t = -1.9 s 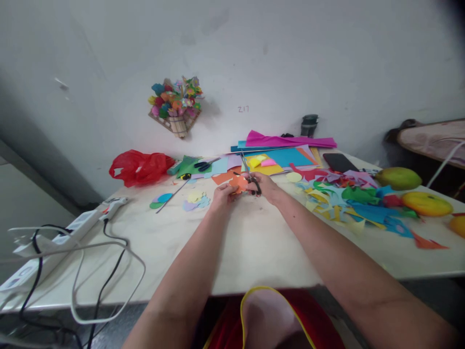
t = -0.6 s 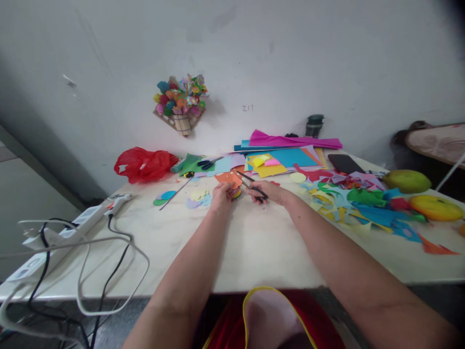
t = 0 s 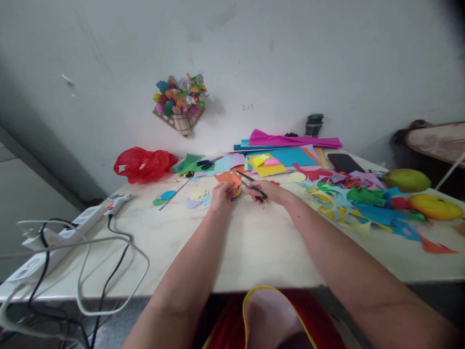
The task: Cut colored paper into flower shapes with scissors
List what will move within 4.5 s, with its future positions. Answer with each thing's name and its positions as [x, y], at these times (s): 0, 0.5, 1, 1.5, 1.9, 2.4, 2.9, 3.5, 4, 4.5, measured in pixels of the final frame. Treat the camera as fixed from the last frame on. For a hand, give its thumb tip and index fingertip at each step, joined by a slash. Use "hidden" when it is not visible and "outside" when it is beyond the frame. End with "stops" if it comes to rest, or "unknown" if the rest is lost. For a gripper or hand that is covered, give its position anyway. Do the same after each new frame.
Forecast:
left hand: [234, 182]/[228, 182] [233, 182]/[227, 183] [233, 182]/[228, 182] [234, 182]/[229, 182] [234, 182]/[230, 181] [236, 183]/[234, 178] [239, 184]/[237, 180] [240, 183]/[236, 182] [239, 183]/[234, 183] [239, 183]/[232, 185]

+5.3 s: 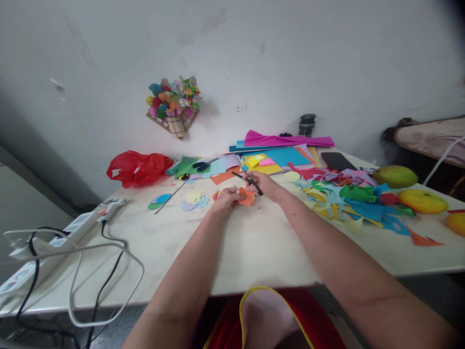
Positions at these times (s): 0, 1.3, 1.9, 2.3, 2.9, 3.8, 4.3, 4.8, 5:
orange paper flower: [246, 197] [234, 181] [230, 181] stops
left hand: [246, 197]/[241, 197] [235, 183]/[225, 189] [229, 183]/[222, 186] [230, 183]/[223, 186] [231, 183]/[224, 186] [230, 182]/[223, 186] [230, 182]/[223, 185] [229, 183]/[224, 184] [230, 184]/[227, 184]
right hand: [246, 190]/[244, 180] [241, 187]/[246, 188] [239, 191]/[245, 194] [237, 192]/[245, 195] [236, 194]/[244, 195] [237, 192]/[244, 194] stops

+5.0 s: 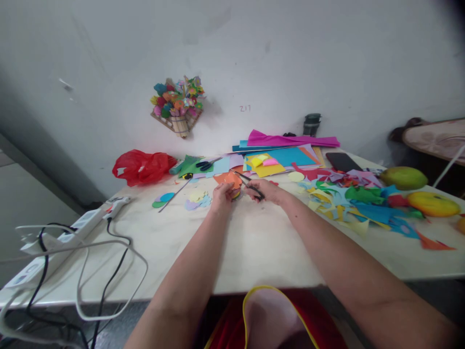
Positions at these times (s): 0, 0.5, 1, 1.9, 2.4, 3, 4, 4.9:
black-handled scissors: [250, 187] [250, 187] [250, 187] [250, 187] [252, 184] [256, 180] hidden [254, 180]
orange paper flower: [233, 181] [235, 183] [237, 184] [237, 185] [237, 184] [241, 186] [246, 192] [242, 185]
left hand: [233, 184]/[230, 183] [236, 185]/[234, 182] [238, 185]/[234, 183] [238, 184]/[231, 188] [239, 184]/[229, 188] [241, 187]/[237, 188] [246, 194]/[241, 195] [242, 187]/[233, 190]
right hand: [242, 191]/[247, 193] [240, 193]/[246, 191] [240, 193]/[245, 191] [239, 191]/[243, 191] [242, 187]/[248, 190] [247, 180]/[251, 186] unknown

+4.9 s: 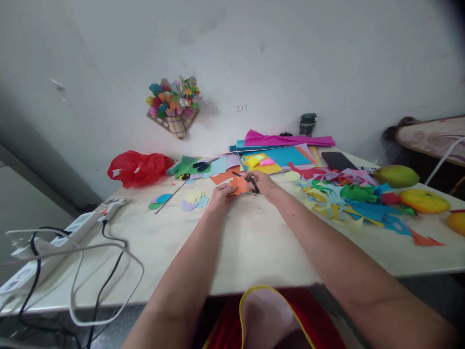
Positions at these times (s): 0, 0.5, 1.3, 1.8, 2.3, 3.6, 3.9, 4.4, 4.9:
orange paper flower: [239, 185] [232, 180] [230, 180] [230, 180] [230, 180] [230, 181] [230, 182] stops
left hand: [238, 187]/[230, 191] [231, 182]/[222, 187] [230, 182]/[222, 187] [231, 182]/[223, 187] [230, 182]/[222, 186] [229, 182]/[223, 184] [230, 184]/[227, 181] [231, 185]/[231, 181] [233, 185]/[232, 182]
right hand: [243, 186]/[245, 177] [241, 184]/[247, 189] [240, 190]/[247, 195] [239, 191]/[246, 194] stops

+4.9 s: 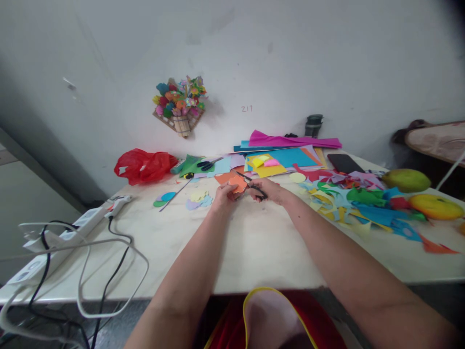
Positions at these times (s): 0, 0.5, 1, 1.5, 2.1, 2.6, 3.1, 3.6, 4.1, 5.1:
black-handled scissors: [252, 187] [252, 187] [252, 187] [259, 182] [255, 193] [258, 198] stops
orange paper flower: [238, 183] [239, 185] [240, 185] [241, 185] [242, 183] [246, 187] [247, 184] [249, 181] [249, 180] hidden
pale yellow paper flower: hidden hidden hidden hidden hidden hidden [252, 192] [253, 190] [250, 189] [240, 183]
left hand: [238, 185]/[237, 182] [239, 186]/[237, 183] [239, 186]/[235, 185] [242, 186]/[232, 189] [245, 182]/[235, 190] [250, 186]/[240, 192] [252, 191]/[241, 194] [253, 189]/[246, 192] [254, 192]/[243, 193] [242, 185]/[243, 184]
right hand: [243, 194]/[248, 192] [243, 194]/[247, 191] [242, 194]/[246, 191] [245, 187]/[252, 182] [256, 196]/[254, 189] [244, 186]/[252, 188] [248, 178]/[260, 188] [251, 175]/[256, 183] [252, 174]/[253, 180] [263, 189]/[264, 185]

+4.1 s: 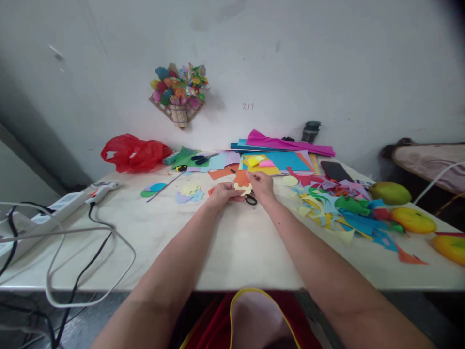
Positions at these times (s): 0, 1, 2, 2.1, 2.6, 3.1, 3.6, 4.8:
black-handled scissors: [250, 198] [250, 198] [248, 188] [249, 187] [248, 185] [246, 187] stops
orange paper flower: [243, 178] hidden hidden hidden hidden [270, 185] stops
pale yellow paper flower: [243, 188] [234, 181] [230, 177] stops
left hand: [247, 191]/[235, 191] [235, 183]/[236, 182] [234, 179]/[233, 180] [233, 179]/[232, 178] [232, 178]/[230, 177] [231, 177]/[227, 177] [232, 178]/[227, 176] [234, 180]/[230, 177]
right hand: [247, 173]/[246, 179] [255, 189]/[257, 185] [252, 191]/[251, 185] [249, 189]/[249, 185] [240, 185]/[244, 188] [236, 187]/[241, 192] stops

